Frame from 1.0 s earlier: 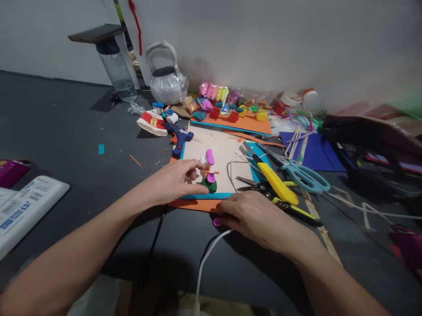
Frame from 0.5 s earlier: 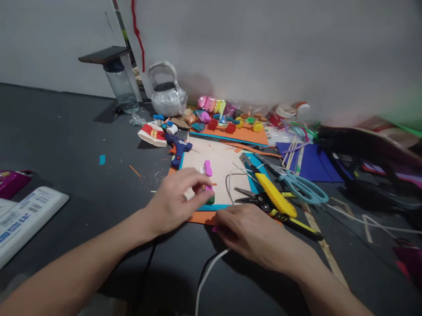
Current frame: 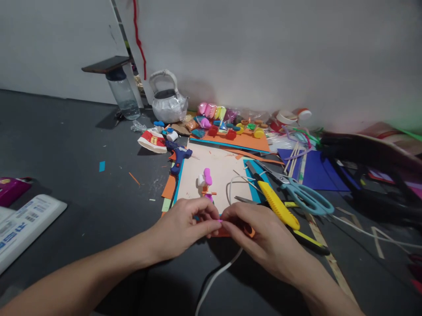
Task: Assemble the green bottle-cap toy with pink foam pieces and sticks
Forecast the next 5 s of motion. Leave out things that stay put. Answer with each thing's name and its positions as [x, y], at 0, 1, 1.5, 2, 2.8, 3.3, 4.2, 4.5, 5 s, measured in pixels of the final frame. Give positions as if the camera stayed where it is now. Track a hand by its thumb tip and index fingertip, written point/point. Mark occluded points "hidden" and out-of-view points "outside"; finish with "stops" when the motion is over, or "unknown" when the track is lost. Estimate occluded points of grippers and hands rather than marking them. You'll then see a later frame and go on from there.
small pink foam piece: [220, 223] [221, 232] [222, 234] [223, 236] [192, 185] [192, 185] [194, 196] stops
left hand: [224, 224]/[219, 226] [231, 236]/[221, 234] [233, 248]/[223, 248] [229, 235]/[229, 237] [194, 182]/[192, 182] [194, 184]/[193, 183] [203, 191]/[195, 198] [205, 202]/[203, 206] [208, 200]/[201, 205]
right hand: [223, 223]/[223, 228] [214, 234]/[229, 236] [214, 262]/[234, 248] [222, 239]/[224, 240] [209, 203]/[206, 203] [209, 201]/[205, 203] [220, 200]/[215, 198] [216, 202]/[213, 205] [214, 203]/[210, 205]

